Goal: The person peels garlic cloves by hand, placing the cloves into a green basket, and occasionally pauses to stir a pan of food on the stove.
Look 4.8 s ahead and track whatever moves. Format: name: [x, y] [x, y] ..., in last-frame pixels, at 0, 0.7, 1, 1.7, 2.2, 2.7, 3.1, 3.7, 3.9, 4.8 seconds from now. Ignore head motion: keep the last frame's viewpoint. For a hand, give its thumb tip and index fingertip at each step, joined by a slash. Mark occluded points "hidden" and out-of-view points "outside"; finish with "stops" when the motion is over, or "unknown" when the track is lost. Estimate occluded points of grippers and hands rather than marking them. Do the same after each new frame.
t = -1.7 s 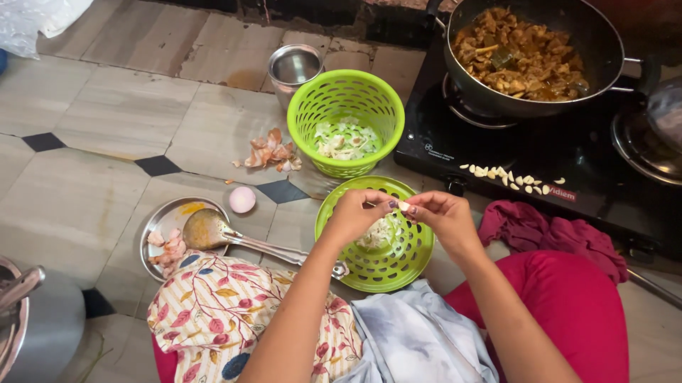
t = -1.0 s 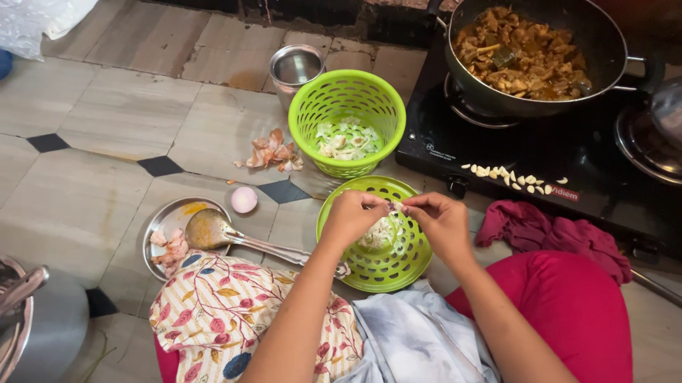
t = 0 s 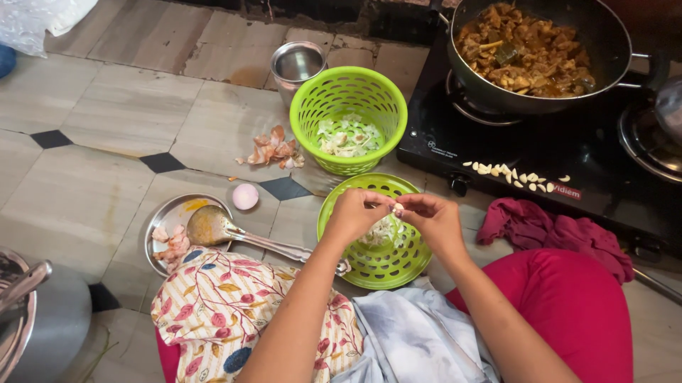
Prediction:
garlic clove: [397, 209] [399, 207] [398, 207] [399, 206] [401, 201] [410, 198] [404, 202] [397, 208] [396, 208] [390, 207]
left hand: [390, 206]/[391, 203] [390, 207]/[391, 204] [389, 207]/[391, 204] [386, 207]/[390, 206] [386, 205]/[390, 211] [387, 217]/[384, 227] [371, 226]/[368, 226] [388, 211]/[385, 207] [388, 210]/[387, 206] [386, 205]/[386, 201]
right hand: [400, 212]/[400, 200] [402, 212]/[401, 200] [402, 212]/[401, 200] [401, 212]/[401, 200] [407, 209]/[403, 196] [417, 202]/[413, 193] [412, 206]/[402, 196] [404, 210]/[397, 201] [401, 211]/[398, 198] [397, 212]/[394, 209]

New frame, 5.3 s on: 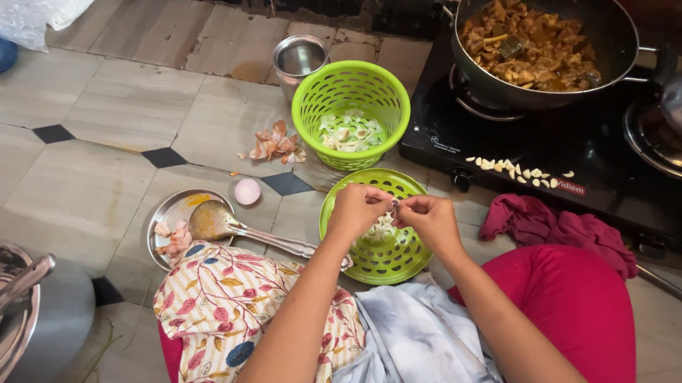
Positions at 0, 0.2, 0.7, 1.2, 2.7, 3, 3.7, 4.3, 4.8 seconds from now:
garlic clove: [395, 203] [396, 203] [394, 200] [394, 199] [381, 201] [390, 206] [395, 210] [390, 208] [383, 199]
left hand: [391, 202]/[390, 198] [391, 203]/[392, 199] [389, 199]/[390, 194] [386, 200]/[391, 195] [376, 203]/[382, 196] [382, 205]/[389, 200] [378, 212]/[393, 210] [386, 209]/[391, 204] [377, 206]/[382, 199]

